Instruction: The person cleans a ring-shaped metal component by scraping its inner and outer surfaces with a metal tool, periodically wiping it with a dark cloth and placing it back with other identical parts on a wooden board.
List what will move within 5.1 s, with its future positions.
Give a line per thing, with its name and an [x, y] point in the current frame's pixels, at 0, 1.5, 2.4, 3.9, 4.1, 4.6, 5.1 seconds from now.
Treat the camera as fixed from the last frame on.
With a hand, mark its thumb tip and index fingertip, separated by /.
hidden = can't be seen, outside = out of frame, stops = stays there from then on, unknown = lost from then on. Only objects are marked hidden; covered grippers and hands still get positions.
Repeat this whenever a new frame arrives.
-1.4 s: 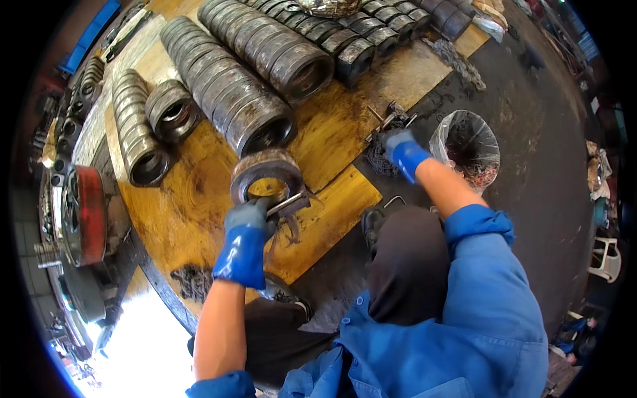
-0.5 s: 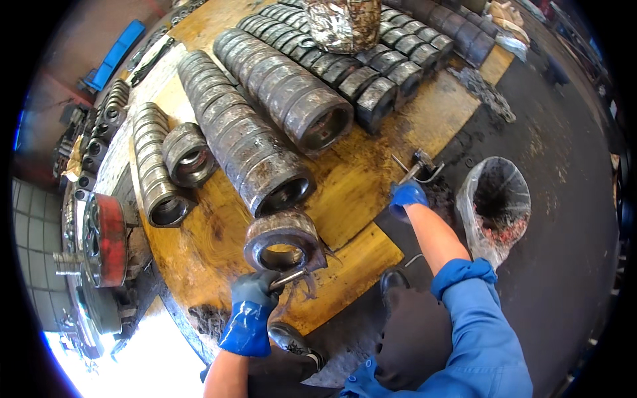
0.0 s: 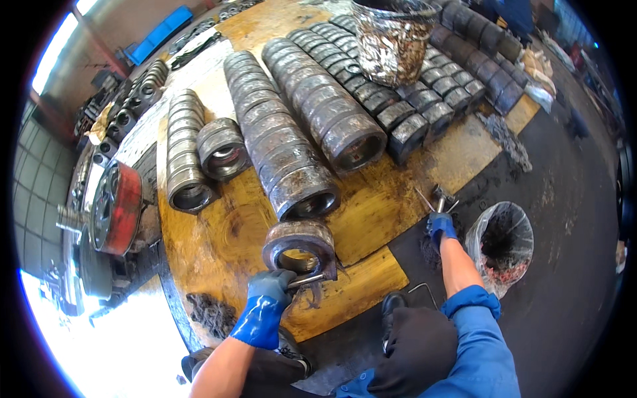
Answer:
long steel bolt punch: [304, 282] [304, 277] [320, 271] [317, 266] stops
steel hammer: [440, 205] [264, 340] [293, 317] [284, 315] [290, 314] [285, 323] [291, 319]
right hand: [432, 213]/[432, 218] [307, 313]/[310, 310] [324, 309]/[327, 307] [307, 308]/[310, 300] [312, 310]/[313, 304] [308, 309]/[309, 306] [311, 309]/[314, 301]

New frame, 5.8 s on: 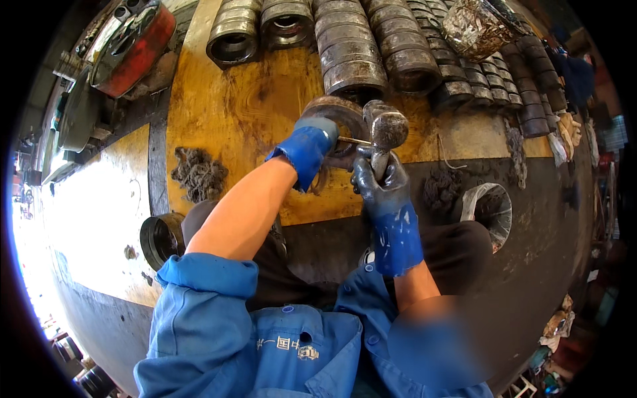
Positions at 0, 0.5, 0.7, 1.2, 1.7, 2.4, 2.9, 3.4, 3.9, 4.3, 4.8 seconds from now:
long steel bolt punch: [350, 140] [348, 137] [347, 138] [343, 136] [344, 134] [341, 133] [335, 130] [331, 130] hidden hidden hidden
steel hammer: [382, 149] [373, 151] [363, 151] [363, 143] [366, 143] [370, 131] [359, 128] [351, 133] [346, 142] [351, 139] [411, 144]
left hand: [327, 147]/[327, 139] [322, 140]/[324, 133] [329, 146]/[331, 133] [323, 135]/[324, 127] [336, 138]/[343, 127] [322, 140]/[325, 132] [325, 144]/[323, 132] [328, 134]/[326, 124] [317, 137]/[320, 131] unknown
right hand: [357, 163]/[360, 155] [351, 162]/[354, 156] [347, 167]/[350, 165] [346, 160]/[348, 158] [347, 159]/[351, 156] [348, 146]/[350, 144] [340, 145]/[347, 148] [335, 155]/[341, 156] [330, 163]/[335, 165] [334, 157]/[338, 158] [396, 146]/[397, 148]

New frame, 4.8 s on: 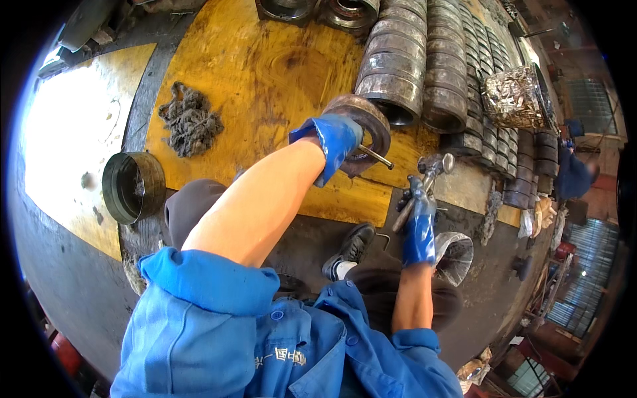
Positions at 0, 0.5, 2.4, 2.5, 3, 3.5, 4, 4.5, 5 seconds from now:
long steel bolt punch: hidden hidden hidden hidden hidden [358, 182] [440, 208] [444, 195] [457, 164]
steel hammer: [426, 183] [387, 173] hidden hidden [406, 213] stops
flat metal scraper blade: hidden hidden hidden hidden hidden hidden [437, 185] [451, 188] [458, 153]
right hand: [414, 181]/[412, 181] [366, 183]/[367, 181] [357, 176]/[357, 166] [352, 173]/[352, 166] [345, 180]/[346, 174] [374, 187]/[368, 176] [447, 214]/[447, 200] [455, 212]/[454, 203] [454, 179]/[457, 165]

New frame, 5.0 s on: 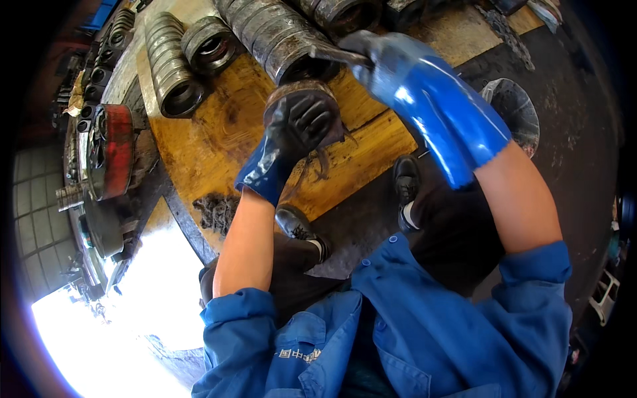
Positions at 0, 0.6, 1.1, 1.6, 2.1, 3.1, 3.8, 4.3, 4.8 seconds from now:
long steel bolt punch: [343, 57] [275, 83] [209, 157] [212, 147] [174, 146] [144, 225] [176, 197] [181, 191] [191, 176]
flat metal scraper blade: [328, 50] [220, 89] [190, 125] [170, 153] [136, 178] [122, 218] [134, 196] [138, 189] [144, 176]
rectangular metal trowel: hidden hidden [472, 197] [504, 160] [538, 108] [247, 175] [322, 173] [350, 158] [348, 176]
left hand: [284, 101]/[312, 101] [236, 65]/[276, 57] [193, 148]/[213, 143] [174, 147]/[193, 138] [142, 163]/[152, 149] [113, 233]/[125, 210] [130, 194]/[146, 174] [134, 181]/[156, 164] [141, 169]/[163, 153]
right hand: [356, 70]/[349, 55] [359, 21]/outside [475, 190]/[482, 191] [471, 205]/[474, 204] [536, 112]/[539, 104] [247, 173]/[246, 171] [323, 168]/[326, 169] [355, 156]/[358, 158] [349, 180]/[356, 179]

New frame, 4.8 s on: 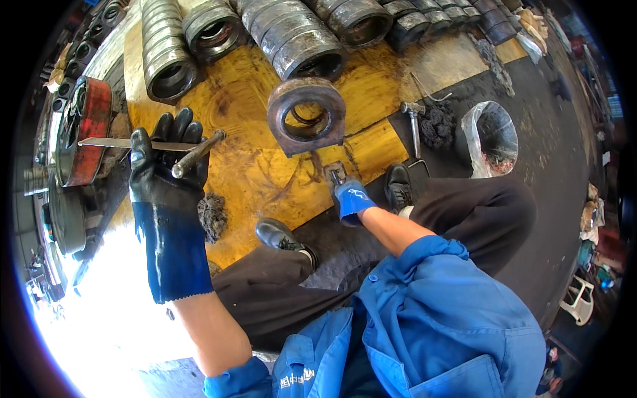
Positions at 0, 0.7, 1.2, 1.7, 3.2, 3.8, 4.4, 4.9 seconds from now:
long steel bolt punch: [199, 153] [194, 156] [200, 159] [210, 157] [220, 151] [205, 162] [214, 168] [250, 124]
flat metal scraper blade: [137, 144] [144, 143] [148, 143] [152, 138] [159, 129] [151, 142] [151, 152] [175, 109]
rectangular metal trowel: [337, 181] [324, 172] [332, 164] [343, 173] [533, 62] [503, 177] [443, 188] hidden
left hand: [136, 133]/[167, 120] [138, 133]/[168, 118] [144, 133]/[175, 121] [150, 131]/[181, 117] [165, 125]/[190, 118] [166, 133]/[189, 126] [176, 145]/[200, 137] [210, 111]/[236, 107]
right hand: [339, 185]/[345, 185] [329, 183]/[332, 183] [335, 180]/[336, 181] [344, 170]/[348, 171] [522, 64]/[520, 68] [503, 180]/[503, 180] [447, 197]/[450, 196] [498, 95]/[499, 80]

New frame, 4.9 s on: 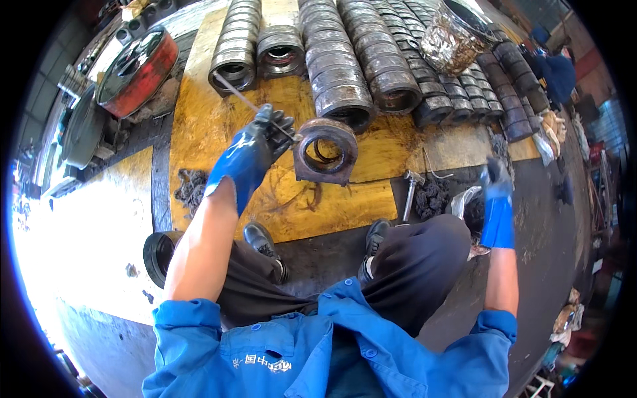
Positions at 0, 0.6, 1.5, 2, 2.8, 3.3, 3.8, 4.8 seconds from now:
ring-shaped metal bearing housing: [325, 151] [325, 151] [321, 150] [323, 152] [316, 187] [307, 227] [295, 200] [303, 186]
long steel bolt punch: [285, 131] [322, 158] [458, 116] [455, 114] [392, 172] [355, 170] [356, 170] [393, 138]
flat metal scraper blade: [241, 96] [283, 105] [433, 76] [436, 78] [369, 160] [332, 156] [330, 148] [344, 107]
thin greasy seal ring: hidden hidden hidden hidden [332, 141] [330, 141] [332, 137] [328, 94]
left hand: [264, 109]/[280, 116] [319, 111]/[339, 128] [316, 143]/[325, 151] [310, 144]/[319, 150] [332, 217]/[330, 203] [321, 255]/[318, 246] [267, 199]/[271, 201] [317, 106]/[302, 106]
right hand: [481, 172]/[485, 160] [323, 154]/[328, 119] [436, 101]/[432, 100] [437, 103]/[432, 109] [380, 167]/[378, 171] [345, 162]/[343, 164] [348, 161]/[342, 163] [378, 124]/[365, 123]

